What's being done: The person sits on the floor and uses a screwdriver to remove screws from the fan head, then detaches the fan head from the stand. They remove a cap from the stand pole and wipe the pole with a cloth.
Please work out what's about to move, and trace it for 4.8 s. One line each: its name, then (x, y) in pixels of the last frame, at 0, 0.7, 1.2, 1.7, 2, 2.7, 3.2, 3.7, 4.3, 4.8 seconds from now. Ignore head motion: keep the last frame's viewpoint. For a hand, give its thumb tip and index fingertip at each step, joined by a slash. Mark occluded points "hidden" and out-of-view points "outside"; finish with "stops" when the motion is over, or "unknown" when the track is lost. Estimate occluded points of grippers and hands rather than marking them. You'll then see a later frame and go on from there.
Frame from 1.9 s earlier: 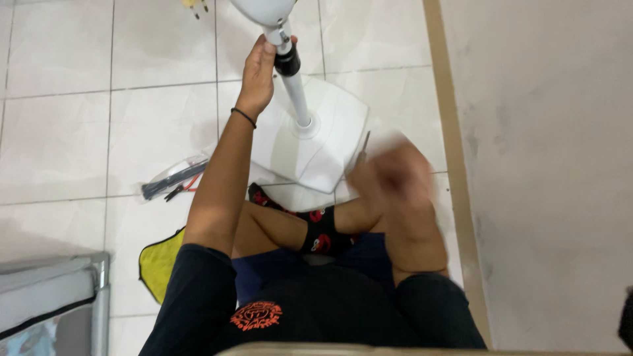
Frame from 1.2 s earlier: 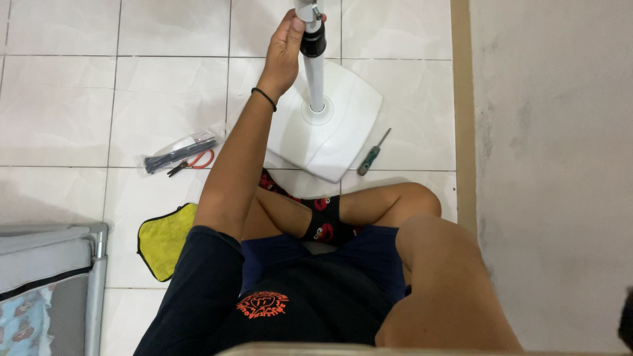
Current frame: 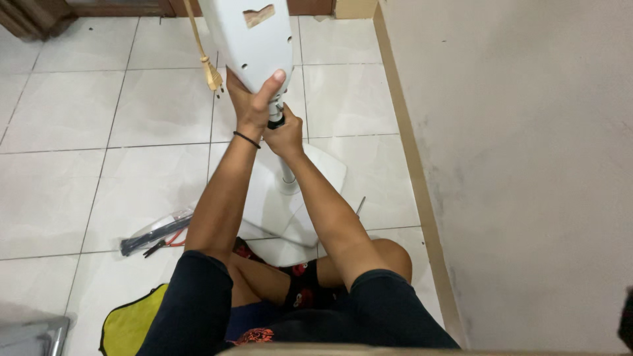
white fan head with grille and control column: (252, 35) (237, 43) (226, 52) (217, 54) (222, 48) (231, 53) (249, 76) (255, 45) (251, 36) (266, 27)
white fan stand with pole and square base: (289, 183) (288, 189) (283, 187) (279, 194) (287, 196) (284, 196) (286, 193) (294, 189) (298, 192) (300, 192)
left hand: (279, 76)/(253, 54) (268, 82)/(254, 63) (259, 87)/(254, 71) (251, 90)/(247, 69) (262, 87)/(232, 65) (227, 107)/(228, 70) (287, 131)/(279, 127) (296, 133)/(289, 132) (301, 144)/(296, 138) (304, 141)/(300, 137)
right hand: (254, 119)/(266, 111) (253, 125)/(267, 126) (250, 128)/(263, 128) (246, 133)/(256, 131) (244, 136)/(258, 130) (251, 139)/(264, 130) (240, 113)/(251, 99) (254, 110)/(262, 97) (260, 118)/(269, 104) (268, 109)/(275, 96)

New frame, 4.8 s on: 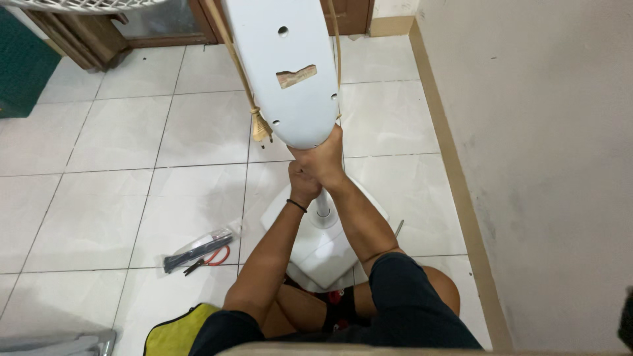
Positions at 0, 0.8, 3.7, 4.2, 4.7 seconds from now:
white fan head with grille and control column: (285, 59) (296, 64) hidden hidden (261, 118)
white fan stand with pole and square base: (323, 216) (323, 220) (310, 219) stops
right hand: (287, 140)/(294, 127) (292, 140)/(298, 128) (312, 267)/(316, 263) (300, 201)/(315, 179) (262, 158)/(272, 170)

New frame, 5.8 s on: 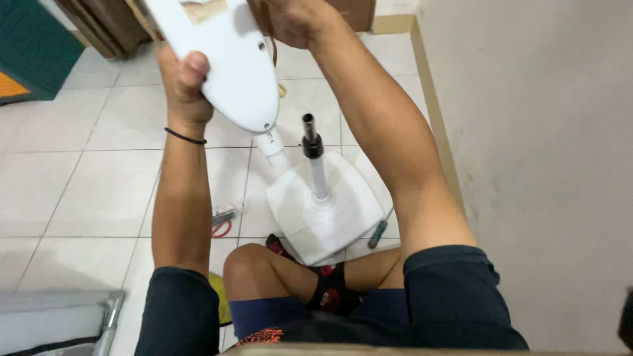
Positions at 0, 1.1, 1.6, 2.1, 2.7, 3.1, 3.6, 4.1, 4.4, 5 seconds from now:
white fan head with grille and control column: (218, 49) (163, 73) (109, 91) (102, 166) (110, 176) (113, 156) (115, 157) (117, 161) (128, 165) (128, 173)
left hand: (206, 65)/(224, 53) (235, 193)/(227, 160) (212, 174)/(177, 155) (133, 177)/(122, 177) (140, 189)/(140, 187) (148, 171)/(145, 171) (158, 167)/(158, 168) (156, 166)/(155, 173) (158, 172)/(165, 179) (201, 188)/(196, 188)
right hand: outside/(231, 3) (221, 164)/(221, 134) (193, 185)/(191, 137) (205, 166)/(188, 157) (190, 186)/(180, 164) (202, 179)/(182, 152) (210, 171)/(194, 150) (289, 210)/(289, 199) (325, 223)/(334, 221) (320, 225)/(326, 224)

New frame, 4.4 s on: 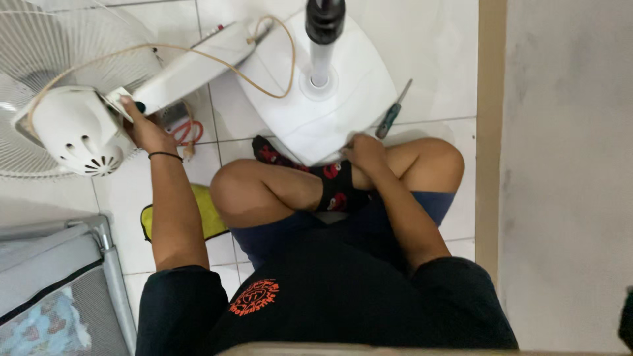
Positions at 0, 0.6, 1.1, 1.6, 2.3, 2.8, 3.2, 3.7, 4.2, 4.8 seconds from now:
white fan head with grille and control column: (79, 99) (84, 112) (102, 129) (89, 164) stops
small metal screw: hidden hidden hidden hidden (333, 110) (309, 81) (285, 85) (213, 105) (245, 111) (391, 93)
left hand: (124, 100)/(136, 105) (187, 121)/(180, 118) (131, 138)/(154, 124) (131, 167)/(141, 148) (263, 132)/(260, 117) (304, 90)/(305, 76) (284, 93)/(275, 74) (212, 107)/(213, 102) (246, 115)/(247, 109) (375, 114)/(389, 80)
right hand: (342, 151)/(352, 147) (336, 152)/(342, 150) (341, 145)/(345, 144) (354, 135)/(361, 134) (332, 113)/(336, 107) (313, 87)/(309, 79) (313, 88)/(309, 74) (345, 107)/(343, 99) (321, 120)/(321, 110) (387, 95)/(388, 94)

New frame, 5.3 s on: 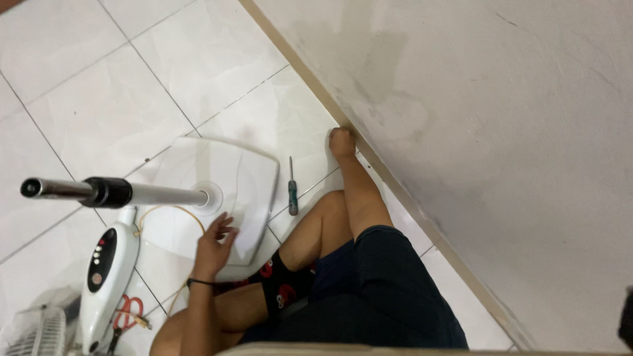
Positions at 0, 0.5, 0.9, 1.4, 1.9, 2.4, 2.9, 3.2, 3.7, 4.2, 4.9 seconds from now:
white fan head with grille and control column: (59, 321) (59, 321) (59, 321) (59, 321) outside outside outside stops
white fan stand with pole and square base: (207, 198) (207, 198) (207, 198) (191, 206) (185, 182) (179, 184) (182, 192) (182, 192) (186, 198) (203, 207) (211, 203)
black pole collar cap: (108, 192) (108, 192) (108, 192) (108, 192) (108, 192) (108, 192) (108, 192) (108, 192) (110, 173) (134, 188) (128, 194)
small metal screw: (293, 166) (327, 144) stops
green-handled screwdriver: (292, 189) (292, 189) (292, 189) (292, 189) (292, 189) (292, 189) (292, 189) (288, 184) (261, 181) (268, 207) (268, 207)
left hand: (236, 229)/(225, 212) (184, 207)/(148, 197) (171, 227)/(146, 212) (188, 255)/(187, 251) (116, 302)/(93, 292) (91, 304)/(50, 314) (132, 233)/(100, 215) (123, 173)/(66, 156) (134, 174)/(94, 154) (161, 174)/(153, 173) (158, 195)/(121, 171)
right hand: (330, 134)/(330, 133) (313, 160)/(318, 157) (215, 218)/(218, 207) (154, 204)/(164, 180) (168, 167)/(170, 141) (177, 162)/(174, 153) (258, 177)/(257, 160) (282, 192)/(297, 176) (250, 186)/(258, 158) (156, 191)/(150, 176) (155, 190)/(160, 183)

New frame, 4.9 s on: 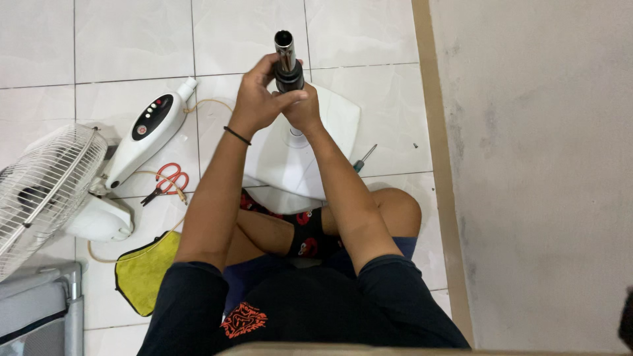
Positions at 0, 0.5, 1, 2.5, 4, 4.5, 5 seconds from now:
left hand: (307, 93)/(290, 57) (301, 91)/(278, 43) (304, 89)/(274, 36) (307, 89)/(287, 53) (309, 90)/(304, 87) (314, 85)/(309, 75) (314, 84)/(307, 76)
right hand: (275, 95)/(282, 92) (280, 90)/(287, 91) (281, 90)/(288, 92) (279, 90)/(285, 90) (273, 94)/(306, 62) (274, 88)/(302, 48) (276, 89)/(297, 44)

